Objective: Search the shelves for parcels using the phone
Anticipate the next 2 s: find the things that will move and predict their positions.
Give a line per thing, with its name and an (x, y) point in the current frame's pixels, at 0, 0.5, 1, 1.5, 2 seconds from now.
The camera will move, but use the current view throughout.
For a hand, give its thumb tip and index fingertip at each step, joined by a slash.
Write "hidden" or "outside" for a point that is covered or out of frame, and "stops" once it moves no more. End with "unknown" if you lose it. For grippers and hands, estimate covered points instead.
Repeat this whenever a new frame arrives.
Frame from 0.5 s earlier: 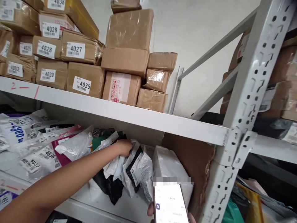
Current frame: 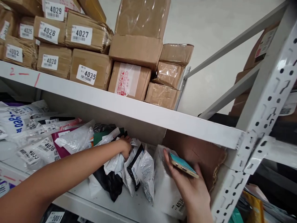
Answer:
smartphone with gold edges: (182, 164) (183, 176) stops
left hand: (125, 159)/(130, 153) (126, 160)/(129, 154) (124, 158)/(128, 154) (126, 163)/(131, 152) (133, 147)/(133, 144)
right hand: (193, 162)/(175, 152) (175, 180)/(161, 175) (128, 176)/(125, 166) (136, 167)/(131, 167) (127, 177)/(123, 163)

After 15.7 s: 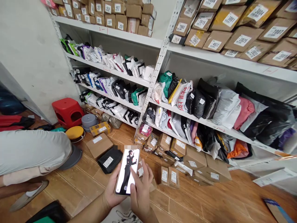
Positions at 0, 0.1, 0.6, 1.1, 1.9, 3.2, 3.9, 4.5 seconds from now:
smartphone with gold edges: (128, 171) (128, 171) (130, 169) (130, 165) (132, 165) (133, 167) (131, 168) (128, 160)
left hand: (125, 162)/(135, 165) (126, 162)/(135, 164) (127, 161)/(138, 164) (127, 157)/(139, 161) (122, 182)/(127, 155) (123, 181)/(131, 156) (119, 183)/(127, 157) (121, 169)/(127, 150)
right hand: (133, 185)/(131, 169) (136, 182)/(136, 163) (133, 183)/(128, 170) (131, 184)/(143, 163) (139, 162)/(136, 159) (137, 172)/(134, 166) (135, 176)/(132, 165) (133, 155)/(130, 157)

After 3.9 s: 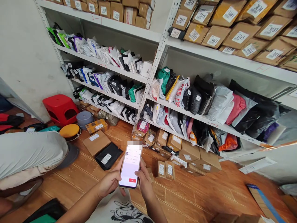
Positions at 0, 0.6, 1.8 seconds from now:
smartphone with gold edges: (131, 165) (128, 157) (147, 131)
left hand: (120, 180)/(126, 155) (121, 166)/(126, 148) (143, 134)/(142, 128)
right hand: (136, 173)/(132, 162) (133, 152)/(130, 154) (148, 130)/(147, 130)

